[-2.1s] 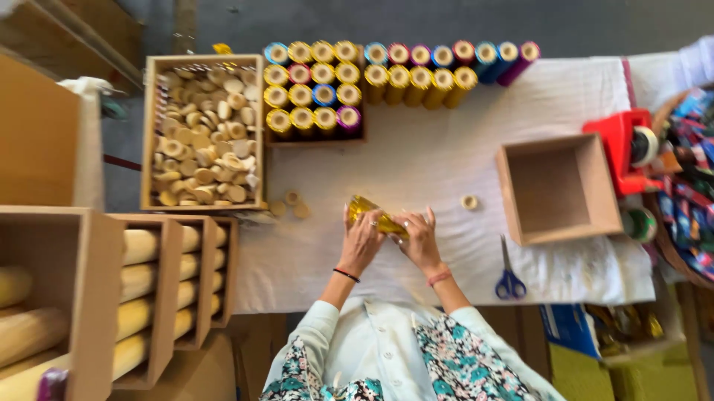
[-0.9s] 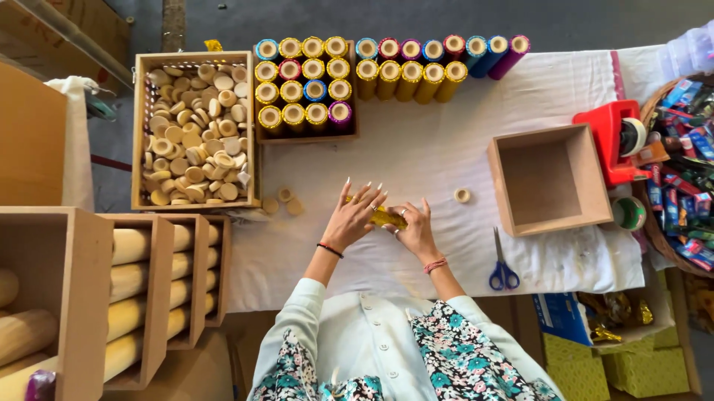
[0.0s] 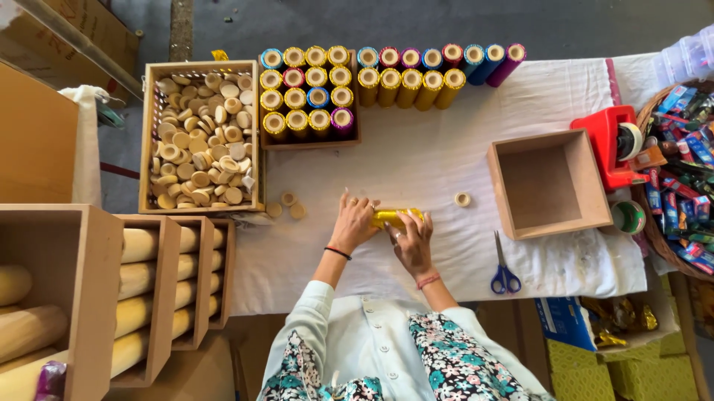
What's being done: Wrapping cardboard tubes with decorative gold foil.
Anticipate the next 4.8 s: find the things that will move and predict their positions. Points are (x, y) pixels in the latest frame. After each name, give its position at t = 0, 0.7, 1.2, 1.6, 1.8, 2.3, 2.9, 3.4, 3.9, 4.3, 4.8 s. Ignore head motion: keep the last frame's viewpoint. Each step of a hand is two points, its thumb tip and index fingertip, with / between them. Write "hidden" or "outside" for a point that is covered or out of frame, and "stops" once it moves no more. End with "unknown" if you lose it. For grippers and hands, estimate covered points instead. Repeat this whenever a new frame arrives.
gold foil-wrapped tube: (390, 217) (397, 219) (402, 231) (391, 223) (395, 229) (405, 238) (406, 248) (404, 246) (396, 223) (385, 219) (387, 221)
left hand: (379, 226)/(377, 207) (402, 238)/(390, 210) (399, 266)/(400, 247) (403, 263)/(399, 246) (405, 269)/(403, 253) (418, 274)/(412, 248) (416, 278)/(410, 255) (408, 275)/(414, 263) (368, 227)/(398, 238) (401, 232)/(388, 209) (391, 233)/(385, 209)
right hand: (393, 233)/(387, 227) (389, 241)/(399, 222) (402, 252)/(403, 231) (404, 238)/(416, 204) (402, 236)/(409, 210) (406, 227)/(410, 214) (412, 224)/(417, 220) (422, 213)/(420, 220) (418, 216)/(410, 218) (403, 224)/(397, 223) (393, 230)/(396, 210)

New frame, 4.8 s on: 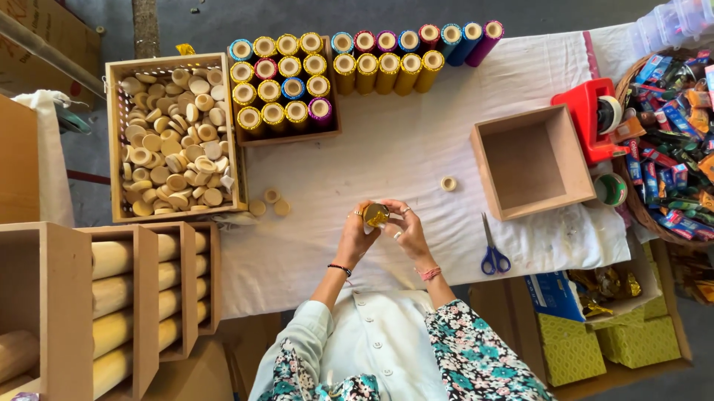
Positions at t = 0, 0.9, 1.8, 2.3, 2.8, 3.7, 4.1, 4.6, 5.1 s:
left hand: (380, 226)/(372, 203) (363, 205)/(371, 193) (364, 220)/(371, 201) (368, 220)/(372, 201) (368, 222)/(370, 206) (371, 223)/(372, 208) (368, 222)/(369, 208) (364, 223)/(370, 209) (369, 218)/(372, 205)
right hand: (382, 223)/(383, 203) (373, 223)/(375, 209) (376, 217)/(377, 206) (377, 218)/(371, 209) (375, 222)/(370, 210) (378, 222)/(373, 214) (373, 232)/(370, 220) (379, 233)/(383, 218) (381, 220)/(379, 206)

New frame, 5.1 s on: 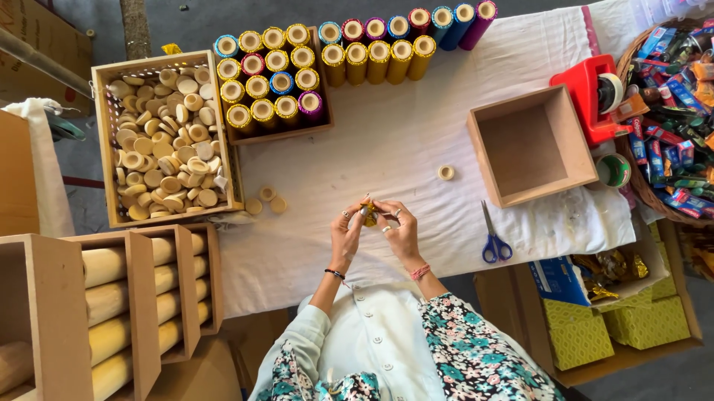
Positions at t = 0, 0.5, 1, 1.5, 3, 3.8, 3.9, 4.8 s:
left hand: (364, 214)/(367, 200) (345, 212)/(358, 196) (360, 216)/(364, 203) (366, 217)/(369, 205) (369, 227)/(374, 211) stops
right hand: (377, 215)/(374, 202) (375, 222)/(372, 210) (376, 222)/(374, 209) (375, 222)/(374, 210) (511, 182)/(512, 177) (613, 128)/(615, 129) (614, 128)/(617, 129) (613, 141)/(629, 134)

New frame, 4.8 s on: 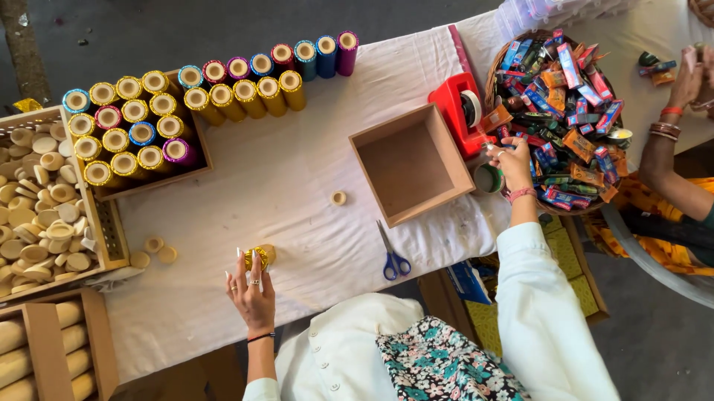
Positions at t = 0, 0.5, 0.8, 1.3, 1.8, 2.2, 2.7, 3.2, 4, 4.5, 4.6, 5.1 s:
gold foil-wrapped tube: (259, 258) (258, 256) (256, 252) (254, 251) (260, 251) (257, 247) (263, 245) (266, 246) (264, 243) (269, 247) stops
left hand: (265, 269)/(258, 254) (265, 269)/(256, 253) (266, 270)/(255, 250) (276, 270)/(253, 249) (282, 275)/(246, 251) (281, 273)/(249, 249) (280, 271)/(248, 248) (278, 274)/(245, 250) (279, 250)/(259, 234) (281, 253)/(264, 237) (281, 255)/(264, 238) (276, 251)/(273, 231)
right hand: (490, 147)/(504, 140) (485, 153)/(495, 145) (437, 180)/(451, 172) (290, 239)/(293, 221) (265, 254)/(264, 238) (265, 250)/(265, 235) (274, 243)/(280, 230) (272, 248)/(279, 236) (301, 235)/(294, 233) (276, 240)/(275, 235) (273, 242)/(274, 238) (274, 244)/(276, 242)

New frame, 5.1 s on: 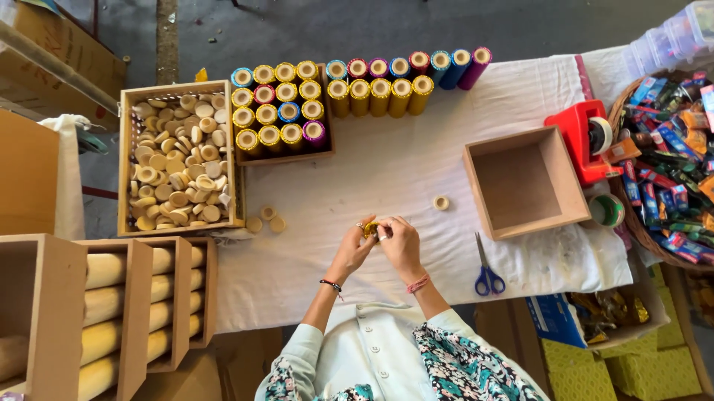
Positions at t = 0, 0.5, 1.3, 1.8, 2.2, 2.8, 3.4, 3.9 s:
round wooden cap: (441, 203) (441, 203) (441, 203) (441, 203) (415, 213) (372, 230) stops
left hand: (373, 235)/(373, 216) (366, 235)/(369, 217) (367, 233)/(368, 218) (364, 233)/(367, 219) (366, 230)/(366, 213) (359, 228)/(366, 213) stops
right hand: (378, 227)/(380, 225) (376, 228)/(375, 224) (376, 230)/(375, 221) (376, 229)/(375, 223) (430, 210)/(439, 190) (371, 241)/(372, 220) (371, 241)/(372, 217) (376, 237)/(371, 218)

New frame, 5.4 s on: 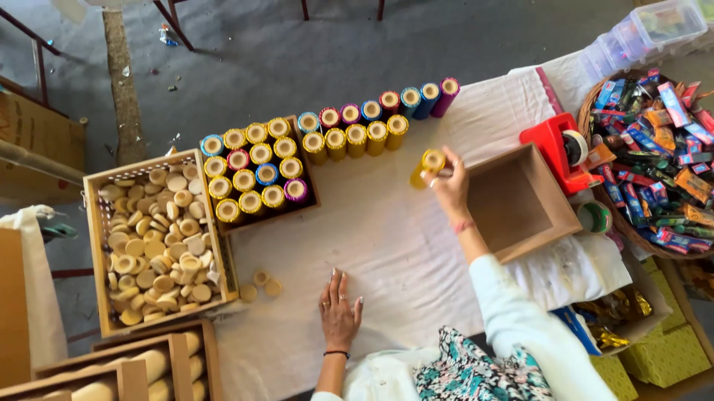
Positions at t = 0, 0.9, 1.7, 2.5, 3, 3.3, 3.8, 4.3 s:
gold foil-wrapped tube: (428, 168) (417, 122) (417, 138) stops
round wooden cap: (433, 159) (419, 117) (419, 129) stops
left hand: (360, 297)/(342, 274) (361, 295)/(344, 274) (308, 261)/(279, 245) outside outside outside (404, 400)/(361, 382) outside
right hand: (423, 174)/(441, 150) (417, 137)/(429, 110) (406, 301)/(404, 280) (412, 308)/(408, 288) (419, 307)/(410, 288) (420, 297)/(411, 283) (419, 287)/(410, 280) (401, 279)/(397, 273)

